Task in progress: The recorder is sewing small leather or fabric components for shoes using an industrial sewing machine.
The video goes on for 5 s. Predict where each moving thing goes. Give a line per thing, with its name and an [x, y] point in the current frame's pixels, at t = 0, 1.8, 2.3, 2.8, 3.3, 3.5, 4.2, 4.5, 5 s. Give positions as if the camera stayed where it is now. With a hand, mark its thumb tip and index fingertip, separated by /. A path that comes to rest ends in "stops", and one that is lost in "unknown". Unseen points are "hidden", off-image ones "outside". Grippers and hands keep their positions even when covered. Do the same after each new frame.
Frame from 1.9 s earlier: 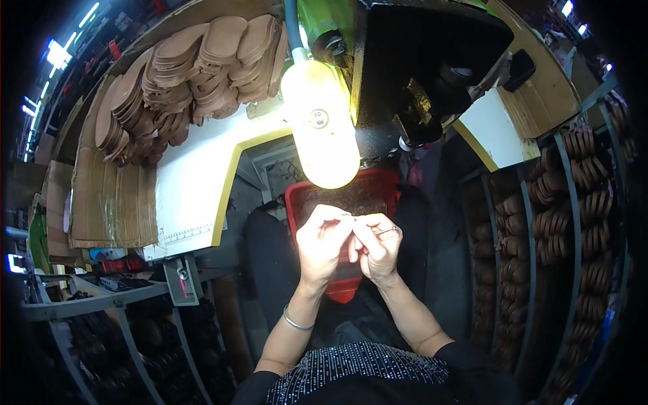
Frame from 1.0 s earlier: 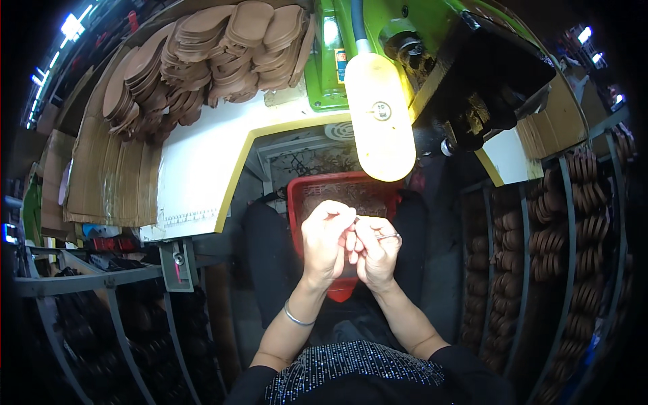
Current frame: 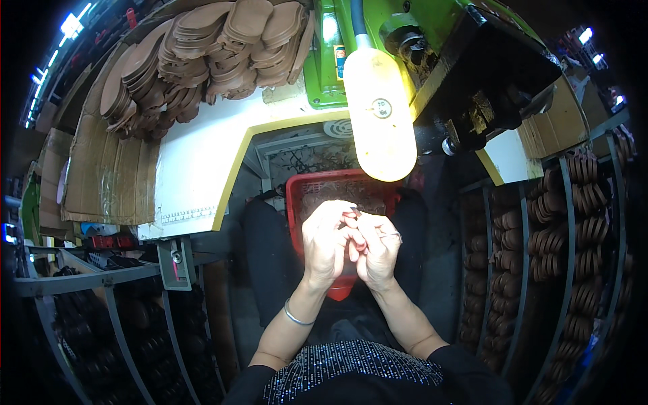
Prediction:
small narrow metal blade: [355, 212] [505, 151] stops
left hand: [336, 209]/[351, 209] [347, 205]/[342, 221] [377, 175]/[366, 159] [390, 168]/[384, 148] [391, 172]/[386, 154] [391, 166]/[387, 156] [371, 162]/[366, 155] [363, 156]/[359, 159] [353, 150]/[352, 142]
right hand: [365, 222]/[361, 218] [474, 175]/[465, 170] [416, 183]/[417, 174] [419, 182]/[417, 169] [433, 184]/[425, 167] [435, 181]/[425, 164] [432, 163]/[416, 166] [427, 159]/[422, 158] [392, 175]/[399, 159]

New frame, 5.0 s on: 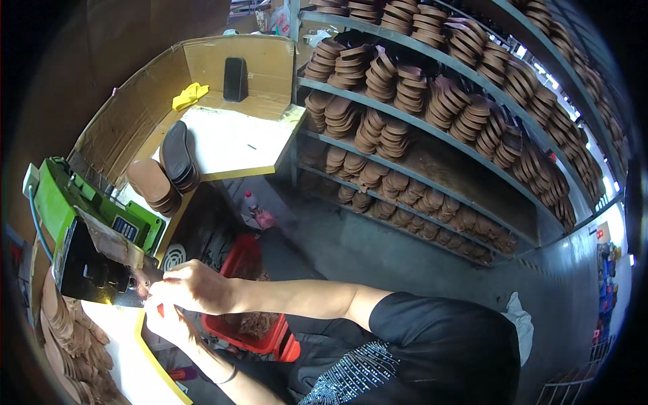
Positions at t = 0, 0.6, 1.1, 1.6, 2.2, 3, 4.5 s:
left hand: [165, 294]/[160, 290] [158, 294]/[163, 300] [163, 293]/[165, 302] [163, 293]/[161, 301] [165, 296]/[165, 306] [174, 283]/[173, 291] [176, 276]/[169, 274]
right hand: [167, 299]/[156, 291] [165, 283]/[171, 278] [173, 286]/[174, 281] [170, 292]/[170, 289] [164, 287]/[174, 287] [193, 284]/[177, 273] [186, 267]/[181, 265]

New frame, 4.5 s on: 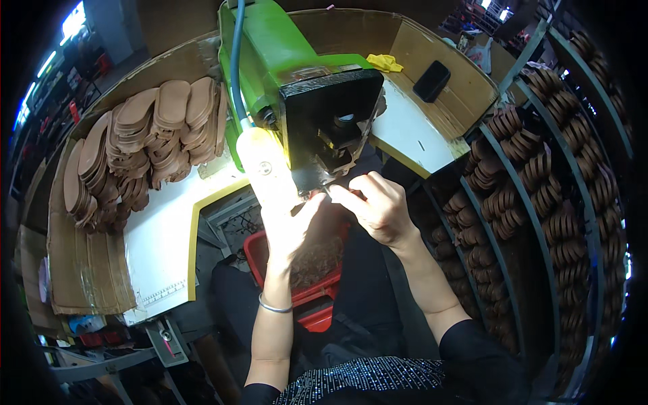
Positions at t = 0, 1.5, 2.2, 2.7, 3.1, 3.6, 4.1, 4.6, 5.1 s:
small L-shaped hex key: [328, 188] [315, 196] [311, 190] [308, 186] [312, 193] [315, 203] [318, 213] hidden hidden
left hand: [319, 195]/[310, 188] [303, 199]/[299, 199] [294, 198]/[279, 209] [288, 198]/[280, 208] [301, 199]/[292, 203] [300, 205]/[298, 201] [311, 209]/[305, 200] [309, 204]/[306, 198] [310, 206]/[310, 203]
right hand: [344, 196]/[343, 191] [320, 203]/[327, 208] [313, 204]/[324, 197] [310, 203]/[324, 201] [328, 206]/[333, 202] [335, 212]/[339, 210] [328, 208]/[334, 205] [326, 205]/[332, 202] [319, 207]/[323, 204]

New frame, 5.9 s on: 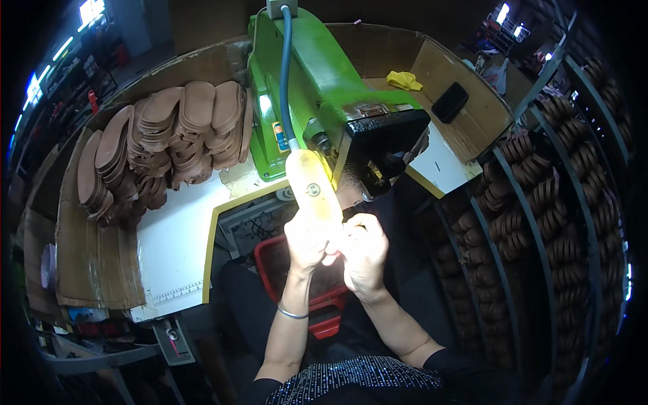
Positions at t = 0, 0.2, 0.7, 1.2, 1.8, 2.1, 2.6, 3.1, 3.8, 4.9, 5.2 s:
small L-shaped hex key: hidden hidden hidden [351, 208] [374, 216] [359, 239] hidden hidden hidden hidden hidden
small narrow metal blade: hidden hidden hidden hidden hidden hidden [330, 257] [293, 262] [283, 266] [285, 271] [288, 272]
left hand: [331, 230]/[327, 213] [333, 227]/[326, 212] [335, 224]/[328, 205] [334, 221]/[327, 203] [315, 226]/[318, 205] [314, 233]/[300, 211] [329, 261]/[328, 256] [299, 269]/[292, 255] [290, 272]/[285, 260] [290, 278]/[281, 264] [291, 276]/[279, 263]
right hand: [338, 232]/[339, 227] [340, 233]/[340, 232] [354, 231]/[348, 224] [360, 214]/[362, 207] [389, 209]/[393, 220] [373, 231]/[376, 242] [338, 254]/[337, 264] [419, 148]/[417, 147] [356, 207]/[354, 199] [300, 284]/[295, 284] [299, 280]/[295, 277]

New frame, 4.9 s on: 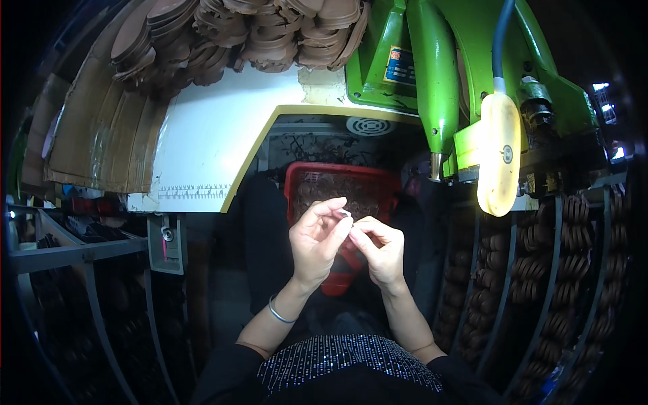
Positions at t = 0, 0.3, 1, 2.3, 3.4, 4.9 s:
small narrow metal blade: [345, 213] [346, 215] [347, 214] [345, 219] [345, 217] [488, 230]
left hand: [347, 223]/[344, 204] [348, 222]/[342, 200] [346, 220]/[338, 198] [342, 225]/[332, 199] [344, 224]/[334, 199] [177, 188]/[186, 178]
right hand: [353, 234]/[348, 232] [354, 229]/[350, 224] [353, 229]/[351, 226] [352, 229]/[350, 229] [351, 230]/[349, 228] [487, 239]/[484, 238]

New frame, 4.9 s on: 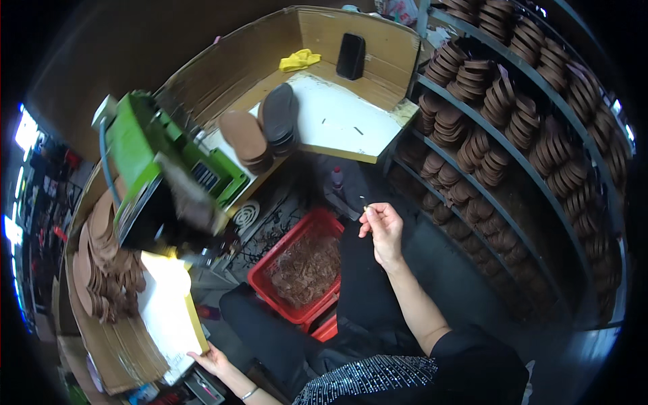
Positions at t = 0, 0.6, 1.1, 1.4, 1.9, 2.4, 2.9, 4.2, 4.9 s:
small narrow metal blade: [363, 202] [382, 128] [380, 122] [377, 119] [378, 119] [364, 125] [273, 96] [150, 102] [149, 103]
left hand: [186, 353]/[189, 343] [178, 318]/[184, 316] [202, 357]/[210, 351] [216, 357]/[225, 348] [208, 333]/[218, 322] [313, 346]/[322, 335] [195, 378]/[193, 367] [165, 161]/[162, 154] [164, 153]/[161, 145]
right hand: [370, 210]/[368, 210] [386, 131]/[385, 131] [384, 125]/[382, 127] [384, 118]/[384, 119] [390, 117]/[386, 116] [374, 123]/[362, 127] [281, 87]/[278, 95] [155, 97]/[157, 97] [155, 96]/[156, 97]

